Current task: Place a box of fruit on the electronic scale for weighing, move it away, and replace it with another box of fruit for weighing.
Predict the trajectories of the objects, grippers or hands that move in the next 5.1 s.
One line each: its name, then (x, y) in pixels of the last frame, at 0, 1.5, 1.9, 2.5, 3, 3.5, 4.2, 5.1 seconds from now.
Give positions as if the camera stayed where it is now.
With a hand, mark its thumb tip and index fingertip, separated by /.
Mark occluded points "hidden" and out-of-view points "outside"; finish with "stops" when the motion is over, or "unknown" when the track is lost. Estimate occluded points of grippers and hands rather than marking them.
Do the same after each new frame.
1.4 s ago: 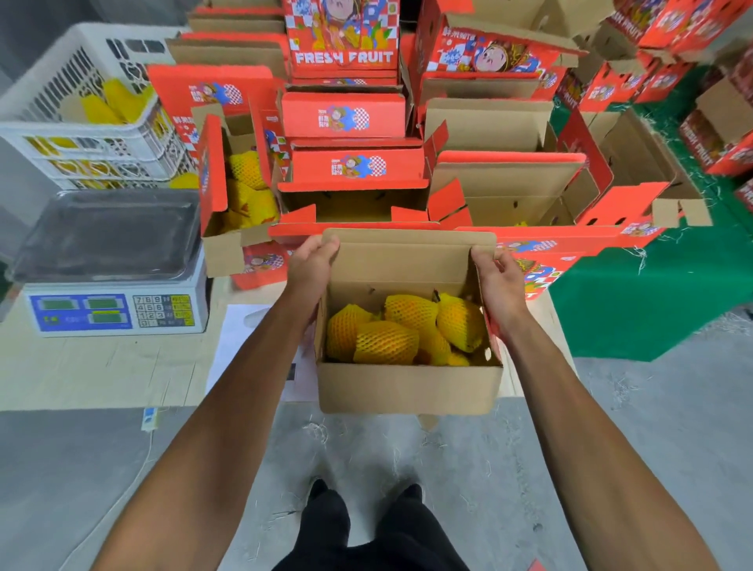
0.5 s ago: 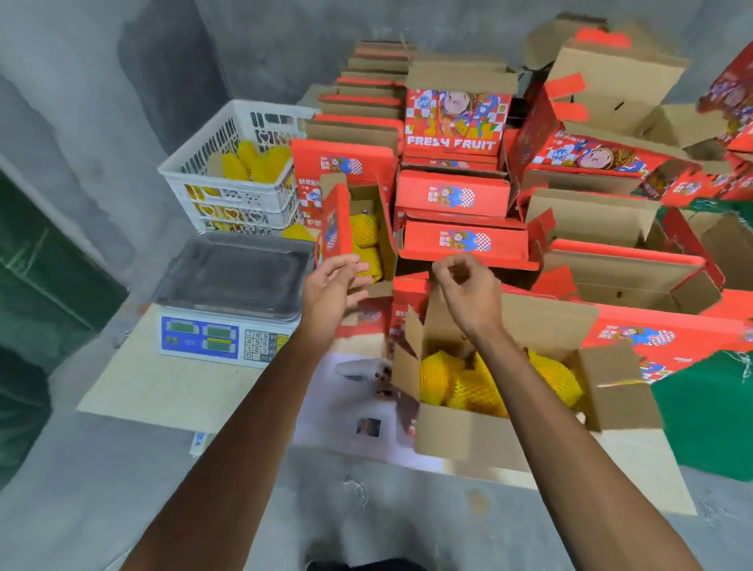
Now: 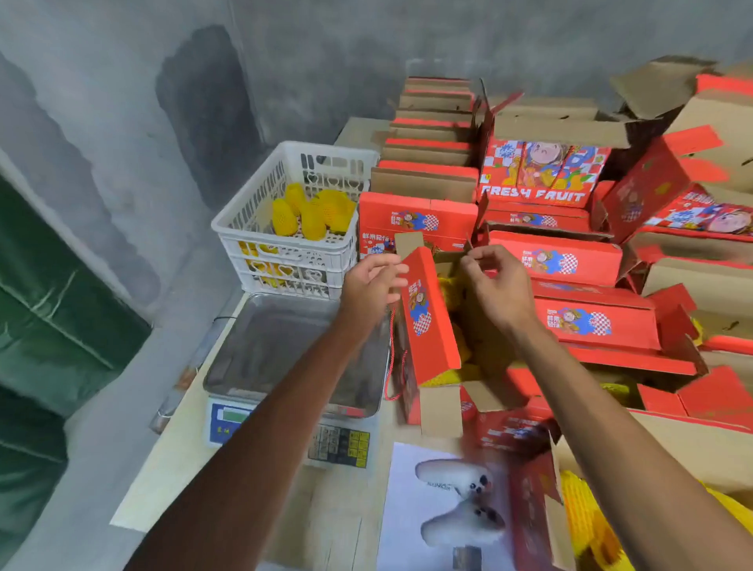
red cardboard fruit box: (418, 224) (422, 203) (413, 155) (308, 225) (308, 308) (314, 317) (327, 320) (327, 320)
left hand: (395, 270)/(400, 265) (389, 202)/(400, 200) (361, 153)/(385, 145) (213, 213)/(248, 198) (224, 291)/(246, 287) (228, 299)/(250, 294) (127, 338)/(134, 330) (112, 390)/(186, 392)
right hand: (468, 262)/(467, 261) (443, 168)/(446, 165) (439, 85)/(435, 81) (318, 133)/(325, 133) (303, 228)/(313, 225) (309, 246)/(312, 237) (280, 390)/(283, 382) (297, 436)/(278, 426)

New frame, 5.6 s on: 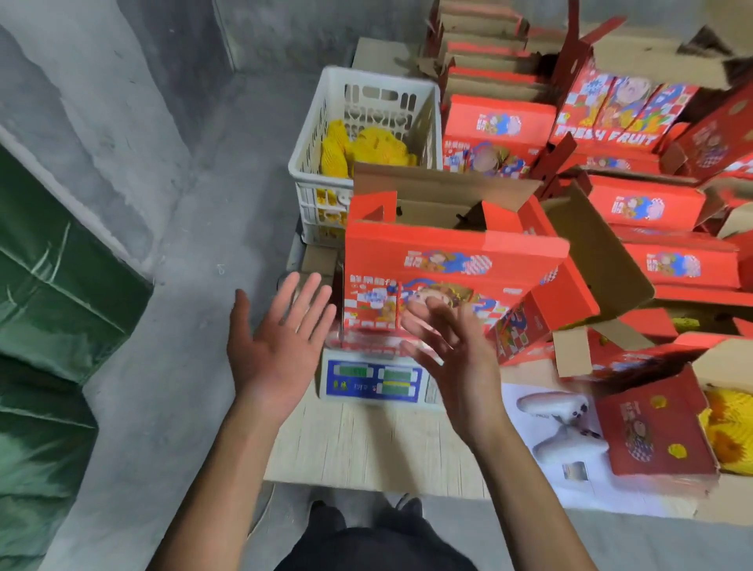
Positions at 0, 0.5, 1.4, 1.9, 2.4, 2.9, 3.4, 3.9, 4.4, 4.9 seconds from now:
fruit in yellow foam net: hidden hidden (342, 210) (333, 195) (355, 118) (400, 184) (408, 197) hidden hidden hidden
fruit in yellow foam net: hidden hidden hidden hidden (408, 122) (475, 194) (455, 212) hidden hidden hidden
left hand: (252, 285)/(304, 277) (338, 153)/(351, 158) (328, 197)/(328, 201) (338, 190)/(342, 181) (391, 88)/(386, 101) (458, 147)/(448, 167) (463, 132)/(434, 153) (447, 172)/(417, 206) (403, 227)/(381, 233) (333, 220)/(345, 216)
right hand: (457, 301)/(425, 303) (405, 149)/(402, 148) (352, 196)/(350, 190) (344, 190)/(342, 191) (392, 99)/(388, 113) (452, 180)/(454, 167) (443, 185)/(466, 205) (459, 208)/(484, 219) (493, 230)/(511, 249) (547, 246)/(539, 240)

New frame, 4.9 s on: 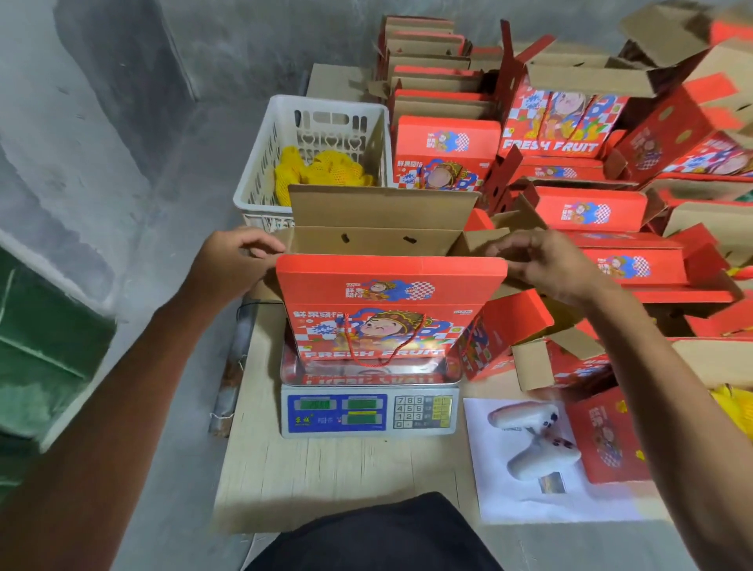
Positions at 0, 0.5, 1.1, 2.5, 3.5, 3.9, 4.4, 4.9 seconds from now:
left hand: (271, 258)/(283, 252) (286, 260)/(310, 274) (314, 283)/(317, 267) (301, 286)/(275, 260) (227, 292)/(261, 287) (220, 287)/(251, 282) (205, 182)/(263, 183) (286, 153)/(300, 165)
right hand: (493, 266)/(485, 260) (465, 282)/(457, 263) (455, 281)/(461, 255) (483, 271)/(468, 266) (514, 298)/(477, 304) (512, 288)/(482, 283) (542, 193)/(495, 190) (406, 158)/(399, 172)

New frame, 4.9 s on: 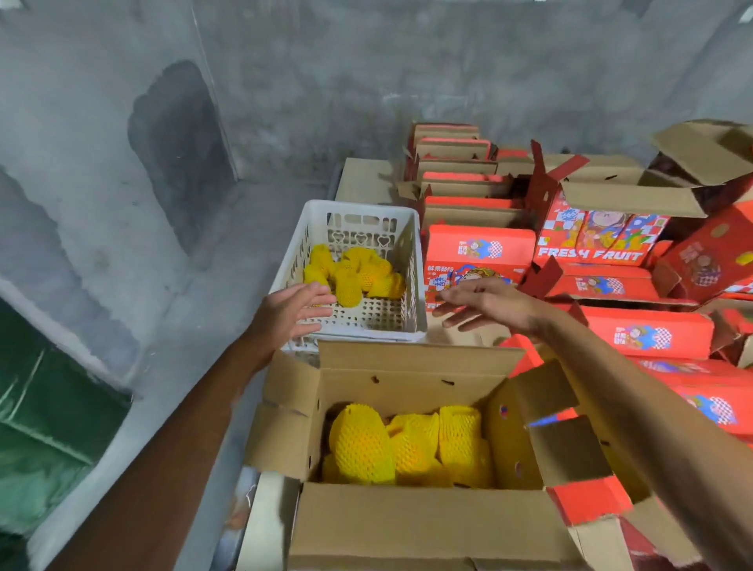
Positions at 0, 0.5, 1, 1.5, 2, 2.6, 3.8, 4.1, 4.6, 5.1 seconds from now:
fruit in yellow foam net: (347, 288) (347, 288) (346, 283) (345, 277) (343, 264) (361, 344) (445, 451) stops
fruit in yellow foam net: (374, 278) (374, 278) (369, 270) (367, 266) (375, 250) (444, 331) (481, 451) stops
left hand: (317, 286)/(330, 294) (344, 297)/(341, 280) (357, 298)/(349, 273) (359, 295)/(347, 269) (355, 253)/(348, 247) (381, 337)/(390, 317) (401, 435)/(412, 423) (354, 555)/(375, 536) outside/(270, 556) outside/(272, 557)
right hand: (443, 294)/(434, 302) (370, 314)/(371, 283) (365, 294)/(361, 263) (360, 283)/(367, 258) (361, 229)/(372, 228) (420, 304)/(438, 297) (499, 426)/(502, 427) (465, 560)/(454, 560) outside outside

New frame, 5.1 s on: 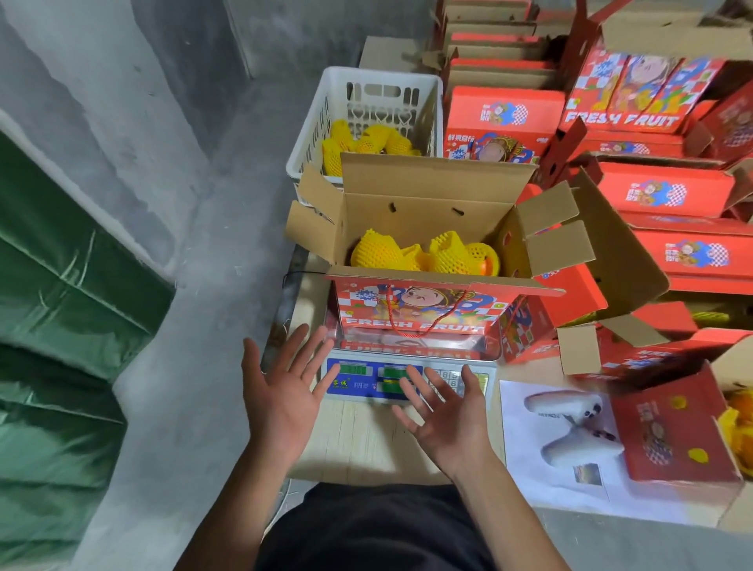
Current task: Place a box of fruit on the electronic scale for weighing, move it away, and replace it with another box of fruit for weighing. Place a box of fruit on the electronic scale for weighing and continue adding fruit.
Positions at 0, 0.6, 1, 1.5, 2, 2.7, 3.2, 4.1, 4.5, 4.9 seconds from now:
red cardboard fruit box: (426, 261) (426, 261) (416, 272) (420, 270) (423, 268) (458, 163) (535, 53) (535, 91) (533, 117) (514, 153)
left hand: (255, 339)/(309, 326) (319, 283)/(314, 268) (324, 251)/(344, 245) (332, 233)/(342, 241) (340, 244)/(338, 240) (369, 94)/(369, 75) outside (489, 20)/(498, 30) (483, 58)/(485, 70) (462, 86)/(477, 113)
right hand: (461, 365)/(424, 370) (553, 322)/(548, 304) (513, 280)/(513, 292) (530, 237)/(505, 257) (525, 229)/(509, 246) (597, 92)/(585, 118) outside (621, 59)/(623, 67) (614, 85)/(615, 88) (577, 123)/(574, 131)

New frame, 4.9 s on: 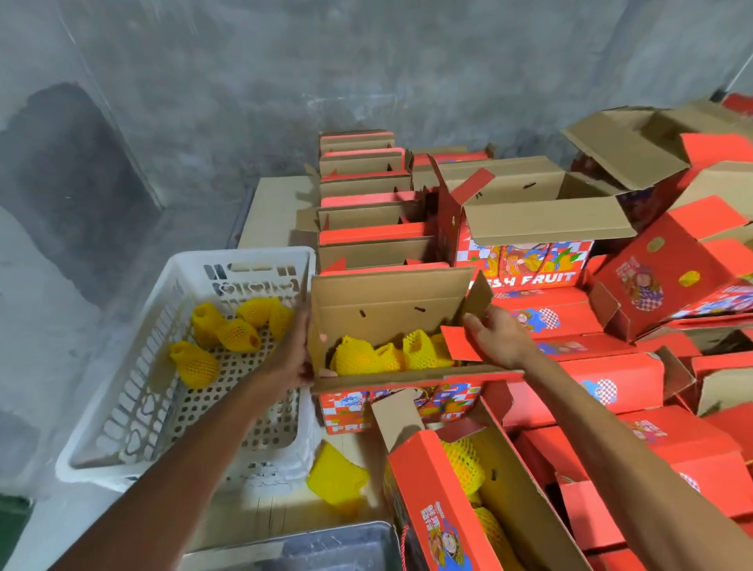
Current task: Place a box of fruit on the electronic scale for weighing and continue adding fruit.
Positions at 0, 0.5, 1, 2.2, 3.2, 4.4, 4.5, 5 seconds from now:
red cardboard fruit box: (400, 359) (393, 380) (391, 379) (379, 366) stops
red cardboard fruit box: (382, 259) (382, 259) (382, 259) (388, 283) (400, 212) (308, 543) (311, 545) outside
left hand: (309, 305)/(337, 332) (334, 348)/(323, 359) (321, 343)/(307, 347) (368, 286)/(357, 275) (345, 182)/(350, 167) outside outside outside
right hand: (466, 316)/(466, 320) (462, 339)/(477, 342) (464, 329)/(480, 328) (383, 252)/(381, 237) (370, 81)/(361, 84) outside outside outside

